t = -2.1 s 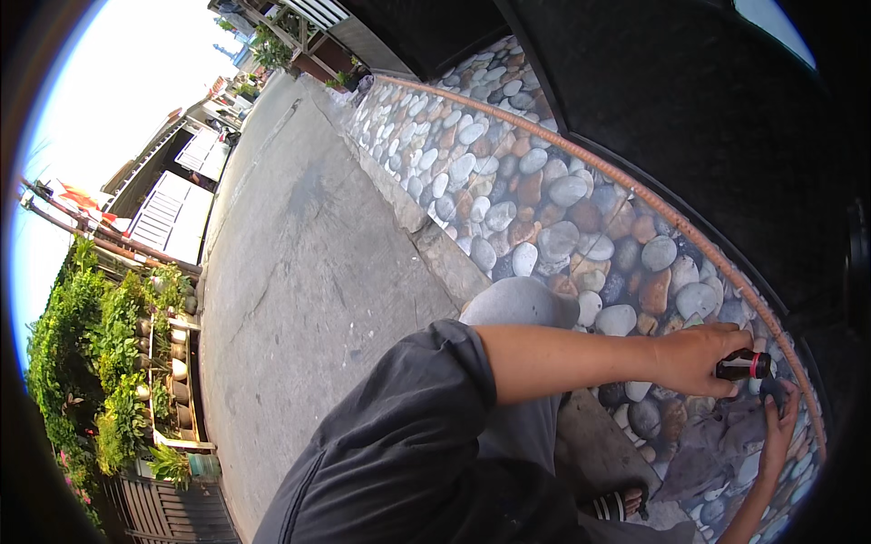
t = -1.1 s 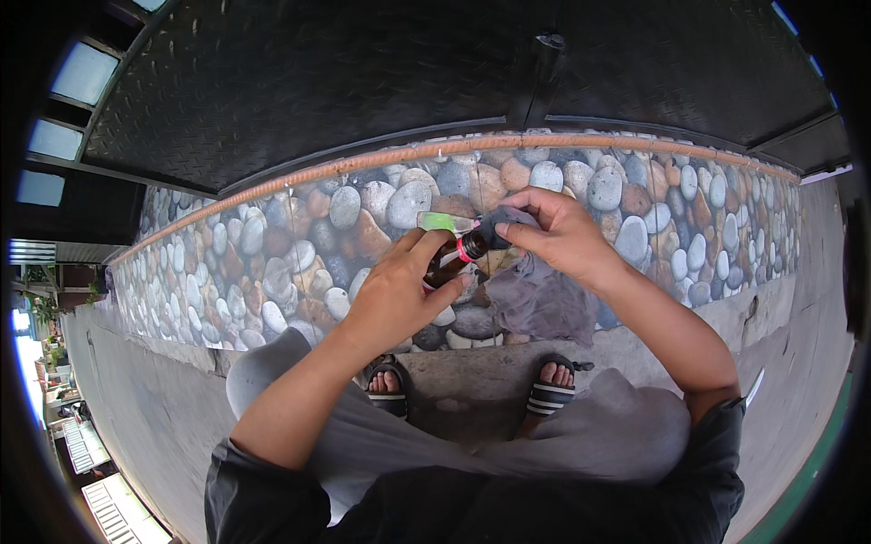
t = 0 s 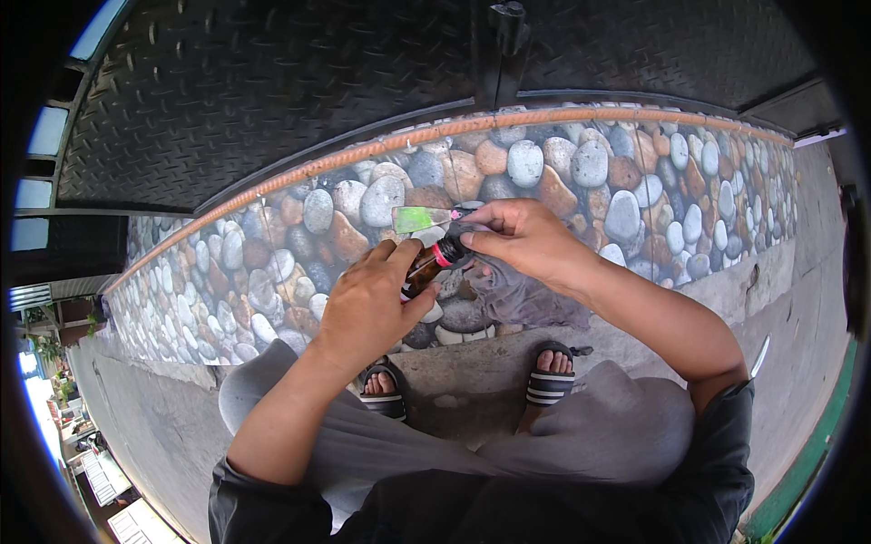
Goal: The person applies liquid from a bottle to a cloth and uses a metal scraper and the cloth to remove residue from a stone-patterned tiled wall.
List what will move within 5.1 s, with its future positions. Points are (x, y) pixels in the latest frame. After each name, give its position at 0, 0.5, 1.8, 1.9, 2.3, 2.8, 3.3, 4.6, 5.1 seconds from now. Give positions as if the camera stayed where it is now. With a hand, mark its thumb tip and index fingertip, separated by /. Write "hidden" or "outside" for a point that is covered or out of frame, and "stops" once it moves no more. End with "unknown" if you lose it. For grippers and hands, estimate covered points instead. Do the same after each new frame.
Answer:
small brown glass bottle: (425, 265) (423, 267) (425, 271) (425, 271) (430, 271) (435, 267) (421, 258) (438, 223) (440, 224)
gray cloth rag: (525, 286) (525, 287) (524, 289) (524, 289) (526, 289) (531, 286) (603, 253) (652, 253) (652, 255)
left hand: (430, 291)/(416, 249) (429, 292)/(414, 248) (429, 295)/(414, 250) (429, 295)/(414, 250) (433, 295)/(420, 250) (444, 288)/(431, 244) (442, 280)/(427, 236) (456, 242)/(449, 205) (455, 243)/(450, 207)
right hand: (467, 239)/(461, 233) (463, 243)/(457, 236) (463, 247)/(457, 241) (463, 247)/(457, 241) (469, 246)/(463, 239) (477, 240)/(471, 234) (687, 166)/(682, 164) (656, 155)/(656, 138) (635, 151)/(635, 133)

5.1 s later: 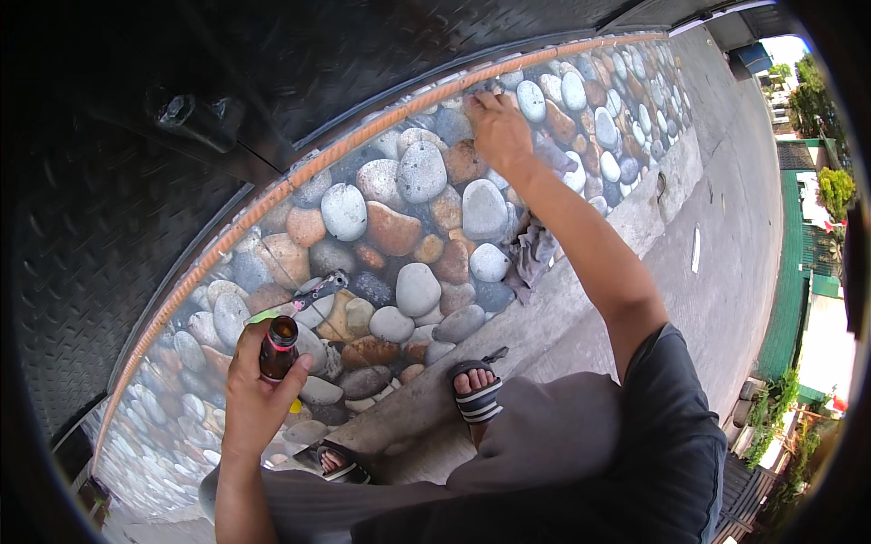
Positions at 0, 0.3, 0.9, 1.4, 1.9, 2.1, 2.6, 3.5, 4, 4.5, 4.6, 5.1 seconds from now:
small brown glass bottle: (278, 351) (274, 358) (266, 374) (273, 376) (269, 387) (268, 385) (272, 384) (267, 401) (265, 429) (265, 424) (264, 422) (264, 416)
gray cloth rag: (533, 231) (530, 238) (523, 260) (514, 238) (524, 240) (503, 250) (511, 235) (535, 224) (528, 249) (530, 224) (529, 229) (540, 235)
left hand: (302, 361)/(278, 326) (298, 368)/(273, 333) (294, 386)/(264, 352) (299, 387)/(269, 353) (301, 398)/(270, 364) (296, 396)/(268, 365) (296, 394)/(267, 360) (297, 406)/(265, 378) (300, 436)/(262, 405) (298, 432)/(264, 402) (298, 430)/(263, 399) (295, 426)/(262, 394)
right hand: (476, 123)/(470, 101) (472, 126)/(464, 104) (452, 159)/(443, 138) (457, 151)/(446, 128) (436, 210)/(422, 185) (471, 191)/(466, 168) (496, 169)/(494, 147) (484, 110)/(487, 93) (466, 122)/(465, 99) (496, 118)/(497, 104) (498, 120)/(499, 104) (497, 138)/(493, 123)

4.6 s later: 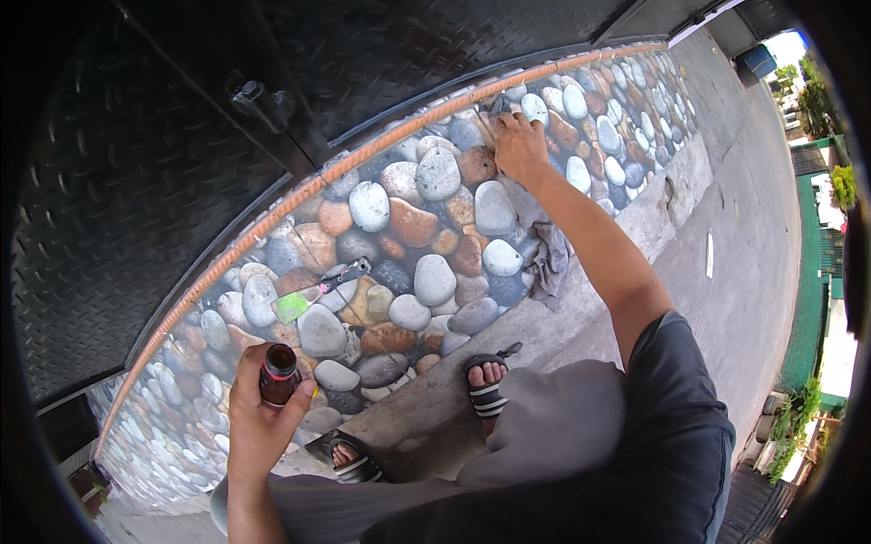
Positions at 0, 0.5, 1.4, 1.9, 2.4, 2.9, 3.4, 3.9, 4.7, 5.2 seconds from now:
small brown glass bottle: (279, 377) (280, 371) (272, 382) (279, 385) (268, 389) (245, 399) (247, 404) (243, 419) (250, 403) (249, 408)
gray cloth rag: (539, 228) (549, 232) (549, 234) (538, 287) (533, 236) (477, 268) (457, 262) stops
metal scraper with green label: (321, 287) (321, 287) (321, 287) (321, 287) (321, 287) (321, 287) (341, 265) (513, 190) (511, 196) (515, 189)
left hand: (310, 388)/(281, 354) (308, 384)/(281, 350) (303, 391)/(275, 359) (308, 394)/(281, 357) (303, 394)/(269, 363) (279, 404)/(244, 373) (280, 410)/(248, 383) (279, 426)/(242, 391) (286, 411)/(253, 376) (281, 414)/(249, 380)
right hand: (506, 130)/(506, 116) (505, 146)/(502, 133) (480, 199)/(477, 180) (451, 191)/(449, 171) (447, 188)/(441, 170) (387, 273)/(391, 256) (381, 276)/(375, 256) (525, 219)/(517, 196) stops

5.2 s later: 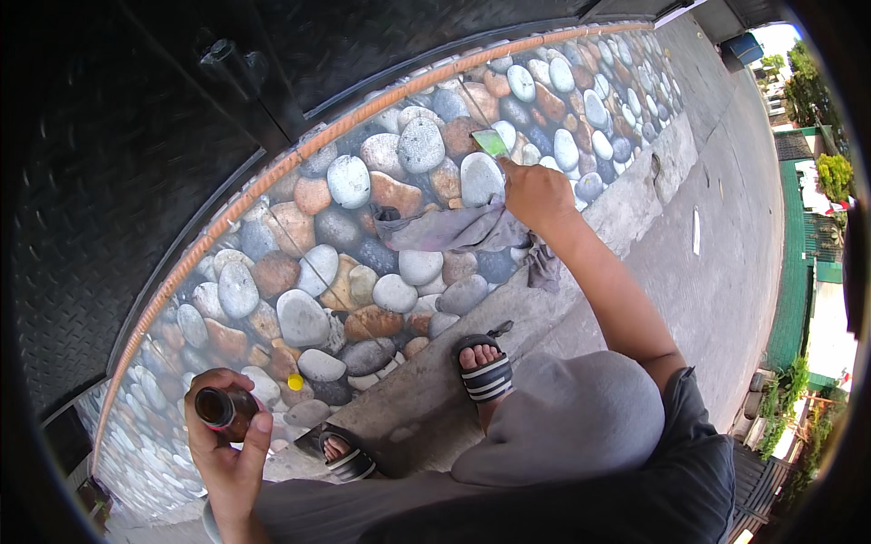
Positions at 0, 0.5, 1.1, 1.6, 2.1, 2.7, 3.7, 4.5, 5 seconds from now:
metal scraper with green label: (504, 160) (483, 140) (472, 143) (471, 143) (474, 147) (453, 152) (430, 177) (469, 138) (473, 135)
right hand: (516, 189)/(504, 165) (495, 169)/(483, 147) (487, 169)/(473, 146) (490, 163)/(478, 147) (487, 166)/(479, 153) (478, 180)/(460, 152) (465, 205)/(443, 175) (491, 166)/(473, 142) (493, 168)/(478, 139)

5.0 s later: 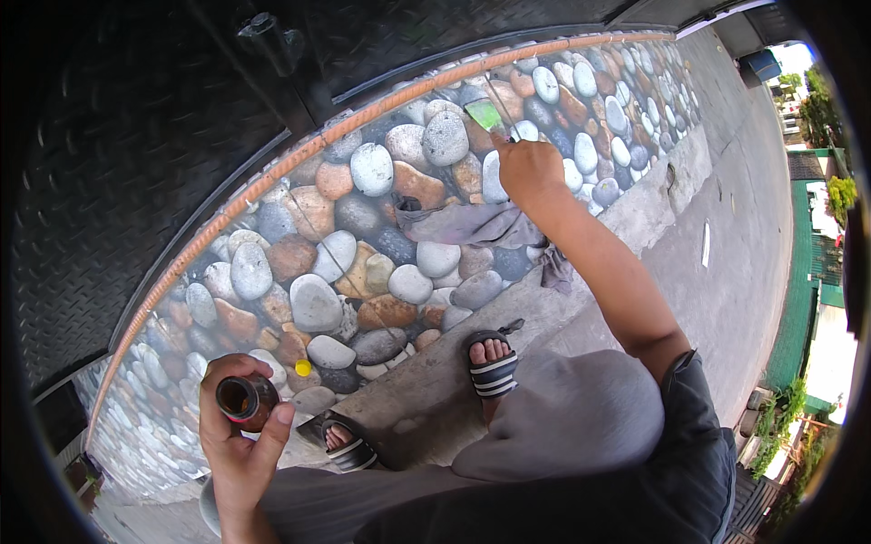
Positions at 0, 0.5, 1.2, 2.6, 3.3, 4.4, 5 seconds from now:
small brown glass bottle: (248, 401) (245, 404) (248, 402) (256, 404) (257, 402) (261, 418) (256, 422)
metal scraper with green label: (497, 132) (495, 135) (476, 155) (453, 177) (430, 191) (405, 211) (518, 170)
left hand: (286, 406)/(247, 368) (283, 408)/(246, 373) (288, 409)/(248, 368) (297, 412)/(259, 375) (298, 411)/(259, 375) (306, 426)/(260, 387) (297, 429)/(253, 392)
right hand: (515, 166)/(501, 137) (514, 170)/(500, 142) (504, 190)/(482, 159) (480, 203)/(456, 173) (461, 229)/(435, 197) (428, 244)/(408, 215) (527, 195)/(520, 170)

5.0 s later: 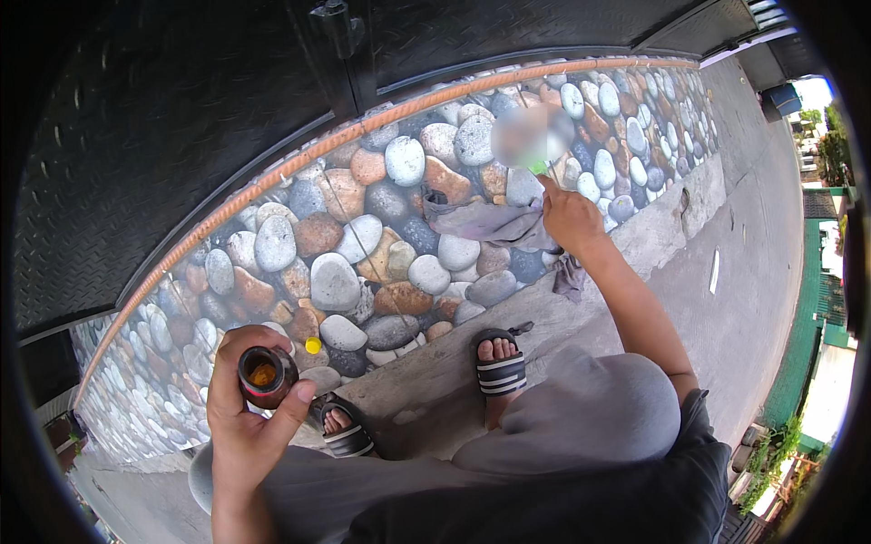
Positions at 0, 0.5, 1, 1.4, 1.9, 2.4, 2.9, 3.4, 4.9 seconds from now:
small brown glass bottle: (268, 375) (280, 358) (282, 357) (281, 359) (276, 363) (279, 361) (275, 370) (276, 367) (267, 371)
gray cloth rag: (495, 224) (495, 224) (495, 224) (495, 224) (495, 224) (495, 224) (517, 214) (532, 215) (532, 211)
metal scraper with green label: (543, 177) (543, 173) (529, 172) (528, 168) (530, 169) (465, 225) (526, 177) (543, 174) (527, 157)
left hand: (309, 388)/(271, 345) (317, 373)/(285, 325) (316, 367)/(291, 325) (317, 370)/(288, 326) (314, 376)/(282, 330) (317, 378)/(284, 329) (316, 385)/(280, 337) (318, 383)/(282, 335) (311, 384)/(274, 337)
right hand: (550, 200)/(545, 177) (557, 198)/(545, 173) (542, 195)/(532, 172) (538, 187)/(526, 166) (540, 186)/(531, 166) (489, 244)/(472, 219) (534, 202)/(529, 179) (549, 190)/(543, 172) (532, 174)/(527, 157)

